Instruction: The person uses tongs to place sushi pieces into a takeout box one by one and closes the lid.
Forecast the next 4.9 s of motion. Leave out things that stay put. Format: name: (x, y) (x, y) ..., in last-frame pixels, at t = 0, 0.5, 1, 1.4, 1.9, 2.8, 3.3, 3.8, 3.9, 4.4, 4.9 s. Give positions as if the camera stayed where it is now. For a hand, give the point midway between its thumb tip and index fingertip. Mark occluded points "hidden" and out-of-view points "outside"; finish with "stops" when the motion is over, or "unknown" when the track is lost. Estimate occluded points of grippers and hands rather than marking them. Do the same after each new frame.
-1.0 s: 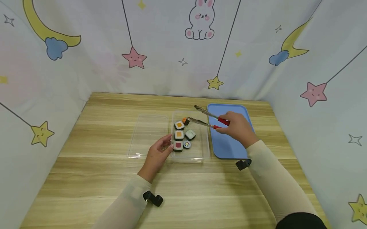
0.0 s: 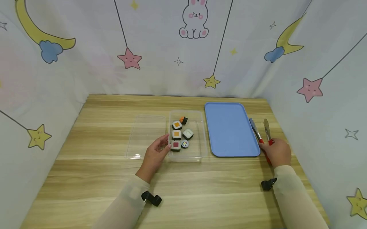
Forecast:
clear plastic box lid: (146, 136) (146, 136) (146, 136) (146, 136) (148, 136) (144, 129) (160, 123) (176, 123) (177, 123) (182, 117) (184, 111)
left hand: (168, 139) (165, 138) (137, 131) (136, 132) (136, 132) (125, 127) (139, 121) (156, 119) (158, 118) (162, 113) (164, 111)
right hand: (259, 143) (240, 127) (155, 135) (143, 141) (148, 141) (152, 130) (174, 121) (187, 122) (188, 122) (192, 117) (196, 114)

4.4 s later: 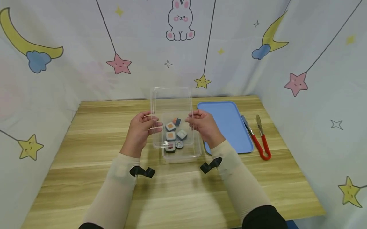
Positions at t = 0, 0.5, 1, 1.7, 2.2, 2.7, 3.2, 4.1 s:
clear plastic box lid: (173, 118) (174, 112) (176, 112) (178, 117) (179, 122) (179, 125) (180, 128) (179, 129)
left hand: (153, 115) (155, 113) (156, 116) (158, 121) (159, 123) (158, 124) (160, 124) (161, 123)
right hand: (184, 117) (187, 114) (189, 116) (190, 118) stops

